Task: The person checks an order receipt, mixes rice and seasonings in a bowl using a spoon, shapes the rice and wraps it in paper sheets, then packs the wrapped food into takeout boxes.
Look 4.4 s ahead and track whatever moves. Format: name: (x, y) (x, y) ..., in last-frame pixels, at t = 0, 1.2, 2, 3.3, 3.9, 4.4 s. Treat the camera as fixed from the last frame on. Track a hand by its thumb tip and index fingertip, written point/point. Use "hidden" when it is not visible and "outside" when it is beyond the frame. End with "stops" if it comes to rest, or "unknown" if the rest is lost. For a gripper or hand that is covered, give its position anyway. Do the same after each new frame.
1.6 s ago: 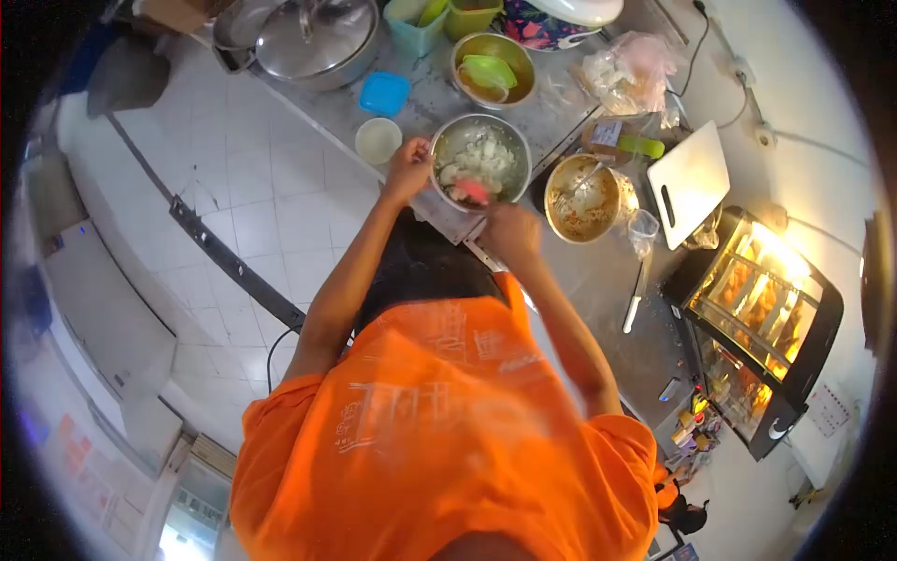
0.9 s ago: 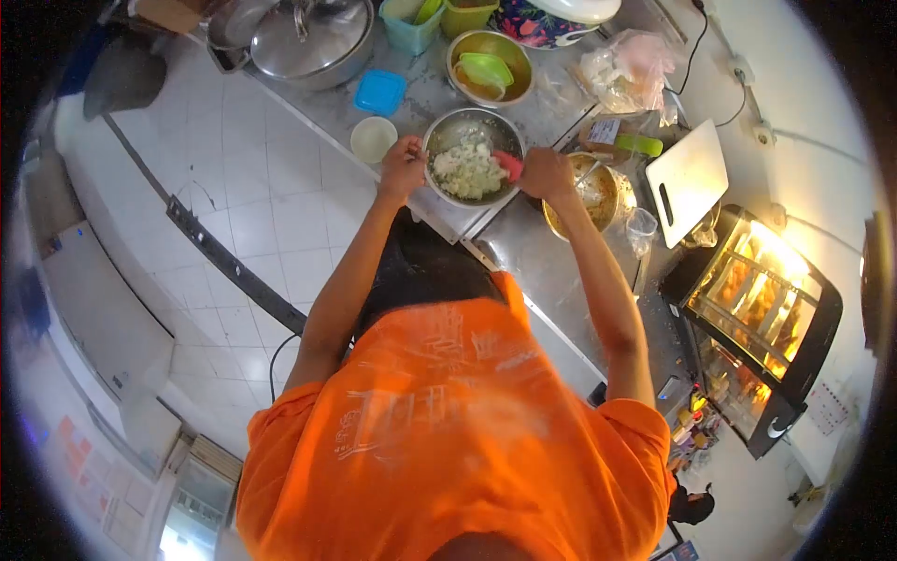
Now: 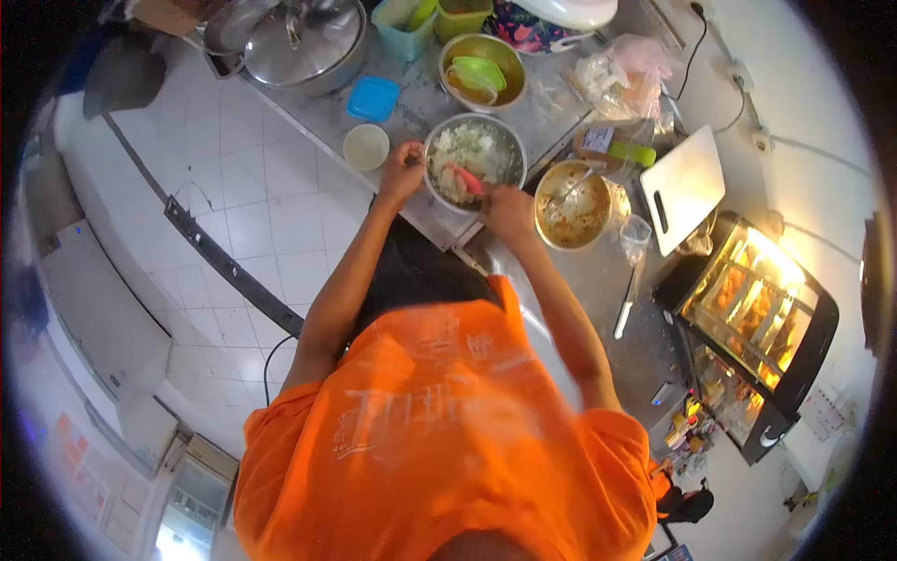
pink-red rice paddle: (469, 181) (480, 162) (486, 183) (480, 175) (500, 187) (504, 199)
small white cup: (366, 147) (366, 147) (366, 147) (425, 105) (441, 144) (449, 143)
portion of seasoned rice: (468, 157) (467, 170) (461, 158) (455, 156) (481, 166) (488, 175)
left hand: (426, 158)/(426, 149) (428, 159)/(428, 153) (374, 159)/(335, 141) (417, 117)/(415, 101) (438, 150)/(460, 114) (433, 163)/(456, 124)
right hand: (496, 204)/(499, 198) (505, 186)/(506, 179) (486, 182)/(487, 184) (479, 177)/(482, 176) (503, 194)/(504, 195) (506, 207)/(505, 205)

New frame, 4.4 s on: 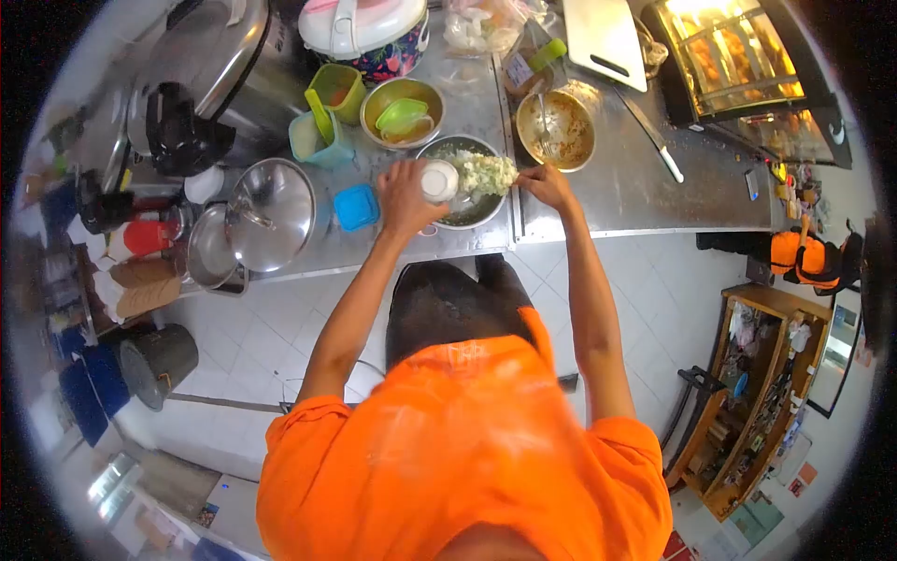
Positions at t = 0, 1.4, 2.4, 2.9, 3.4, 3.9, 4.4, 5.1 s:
steel mixing bowl: (461, 182) (461, 182) (461, 182) (480, 187) stops
pink-red rice paddle: (510, 177) (458, 192) (476, 172) (473, 192) (488, 170) (479, 183) (485, 181) (476, 178)
small white cup: (437, 181) (448, 186) (401, 201) (418, 199) (453, 180) (463, 183) (428, 191) (410, 185)
portion of seasoned rice: (484, 173) hidden (401, 199) (420, 197) (456, 179) (458, 181) (429, 190) (411, 184)
left hand: (443, 205)/(428, 165) (430, 163)/(446, 163) (376, 190)/(389, 180) (396, 184)/(414, 176) (426, 170)/(441, 164) (439, 166)/(458, 156) (405, 176)/(419, 170) (392, 167)/(402, 163)
right hand: (518, 180)/(516, 179) (474, 213)/(479, 214) (492, 177)/(496, 174) (485, 196)/(492, 195) (513, 189)/(508, 180) (498, 214)/(493, 213) (511, 198)/(516, 199) (494, 178)/(496, 181)

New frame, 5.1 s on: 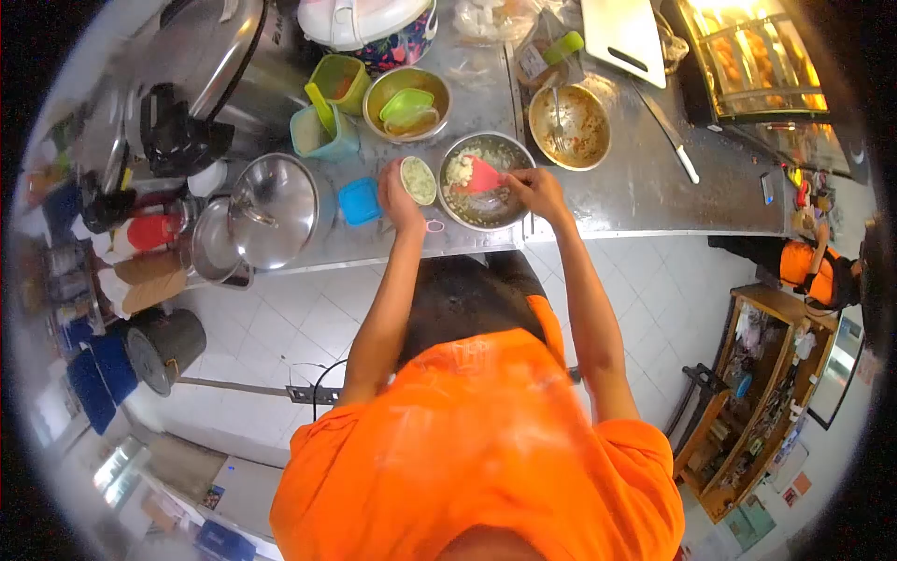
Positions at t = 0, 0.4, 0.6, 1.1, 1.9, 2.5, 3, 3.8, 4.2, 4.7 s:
pink-red rice paddle: (485, 177) (481, 179) (483, 178) (470, 196) (459, 224) hidden hidden hidden hidden hidden
small white cup: (416, 181) (458, 178) (468, 179) (464, 192) (334, 368) (232, 461) (210, 480) (115, 429) (89, 387) (80, 372)
portion of seasoned rice: (418, 180) (454, 178) (464, 182) (405, 260) (332, 369) (231, 462) (209, 481) (114, 429) (103, 405) (92, 376)
left hand: (398, 164)/(408, 159) (432, 168)/(454, 157) (443, 161)/(463, 152) (441, 169)/(460, 161) (311, 375)/(312, 356) (231, 468)/(222, 461) (211, 486)/(205, 480) (113, 434)/(110, 428) (87, 387)/(88, 385) (82, 373)/(78, 371)
right hand: (504, 177)/(505, 179) (507, 212)/(501, 185) (502, 208)/(500, 208) (489, 220)/(491, 228) (410, 255)/(407, 238) (249, 350)/(250, 345) (161, 444)/(162, 442) (143, 406)/(146, 405) (136, 405)/(138, 403) (111, 408)/(112, 406)

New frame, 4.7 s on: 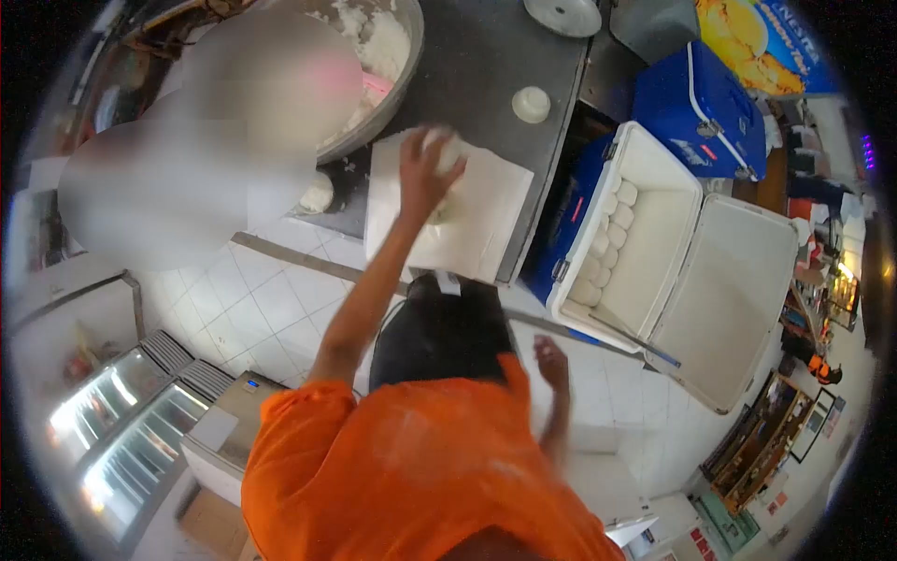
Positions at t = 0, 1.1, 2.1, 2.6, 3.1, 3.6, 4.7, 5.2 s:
small white cup: (446, 151) (447, 95) stops
white wrapping paper sheet: (448, 210) (425, 208) (426, 200) (434, 204) (432, 195) (417, 201) (433, 198) (428, 202)
left hand: (461, 162)/(448, 138) (381, 214)/(381, 211) (379, 197)/(375, 193) (447, 233)/(442, 200) (428, 207)/(429, 180) (384, 196)/(390, 187) (402, 203)/(411, 192) (402, 208)/(407, 195)
right hand: (536, 347)/(535, 341) (461, 217)/(463, 216) (463, 194)/(465, 195) (467, 221)/(467, 227) (434, 165)/(431, 146) (440, 220)/(436, 207) (452, 212)/(452, 200) (446, 214)/(445, 194)

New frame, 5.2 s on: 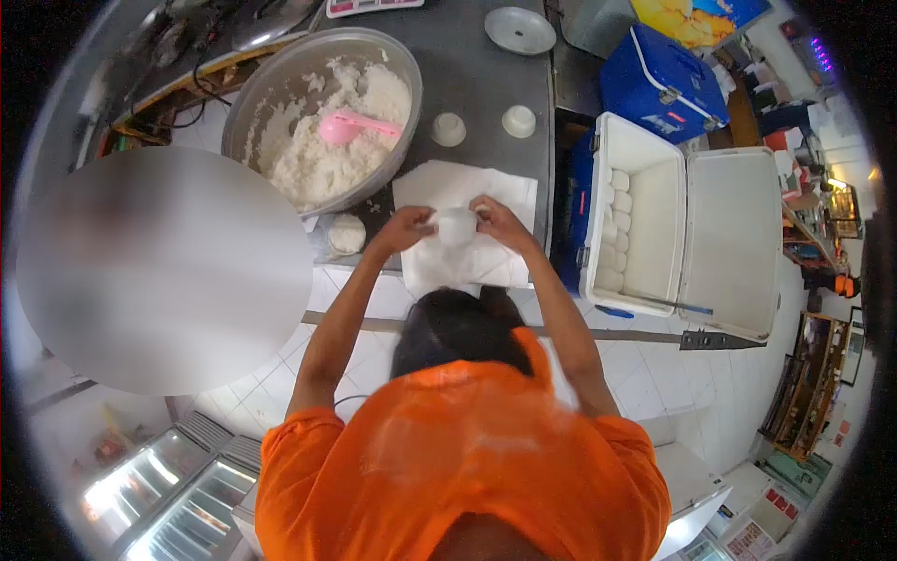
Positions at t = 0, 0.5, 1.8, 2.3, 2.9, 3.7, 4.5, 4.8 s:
small white cup: (448, 129) (448, 129) (441, 125) (664, 380) (760, 368) (802, 281) hidden hidden
portion of seasoned rice: (454, 224) (467, 208) (414, 333) (611, 336) (695, 332) (788, 261) (798, 239) (793, 175)
white wrapping paper sheet: (454, 224) (467, 208) (411, 336) (512, 369) (693, 331) (786, 261) (796, 239) (792, 175)
left hand: (434, 231)/(436, 218) (446, 208)/(437, 191) (385, 328)/(391, 323) (523, 353)/(518, 348) (700, 324)/(695, 325) (789, 255)/(786, 254) (796, 231)/(793, 231) (792, 166)/(789, 166)
right hand: (474, 229)/(469, 211) (484, 207)/(479, 197) (439, 141)/(437, 109) (658, 393)/(650, 365) (755, 374)/(755, 362) (801, 279)/(800, 285) (829, 209)/(828, 206) (807, 164)/(805, 161)

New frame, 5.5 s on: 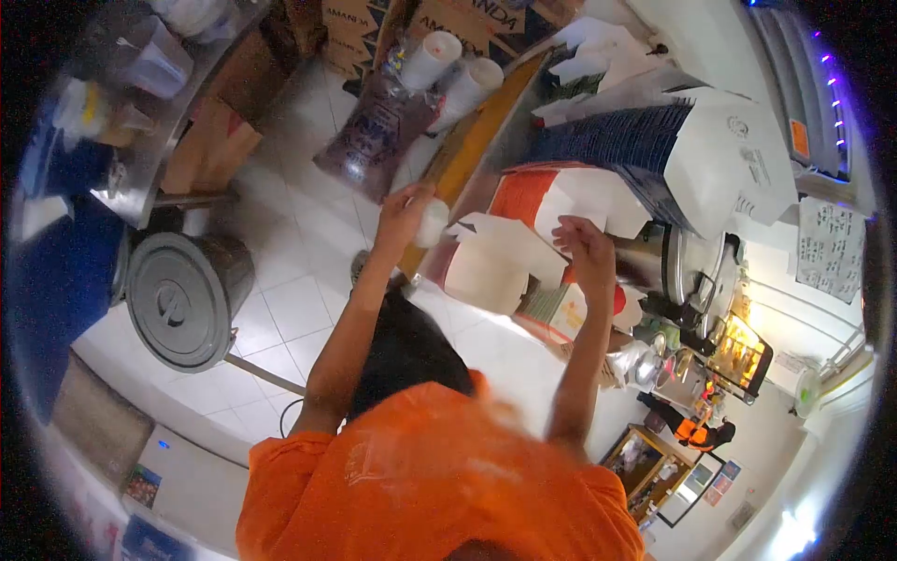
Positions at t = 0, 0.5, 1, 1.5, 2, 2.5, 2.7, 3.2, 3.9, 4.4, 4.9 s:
portion of seasoned rice: (430, 222) (456, 137) (532, 76) (551, 163) (565, 299) (558, 445) (557, 449) (613, 474) (666, 444) hidden hidden
white wrapping paper sheet: (430, 222) (456, 137) (532, 76) (561, 101) (576, 234) (558, 445) (557, 449) (613, 474) (666, 444) (690, 415) (702, 402)
green and red takeout box: (596, 93) (596, 93) (605, 115) (610, 121) outside (572, 480) (599, 477) (601, 477) (666, 438) (690, 411) (703, 394)
left hand: (431, 189)/(436, 194) (460, 100)/(467, 119) (561, 70)/(548, 77) (596, 96)/(584, 92) (512, 74)/(501, 86) (574, 446)/(552, 434) (566, 450)/(559, 442) (605, 480)/(617, 475) (661, 448)/(676, 438) (687, 419)/(697, 410) (699, 405)/(708, 396)
right hand: (569, 225)/(562, 219) (542, 65)/(553, 58) (608, 118)/(605, 121) (597, 123)/(604, 131) outside (558, 528)/(556, 525) (592, 498)/(590, 492) (601, 483)/(597, 479) (666, 441)/(662, 440) (691, 413)/(689, 412) (703, 398)/(702, 396)

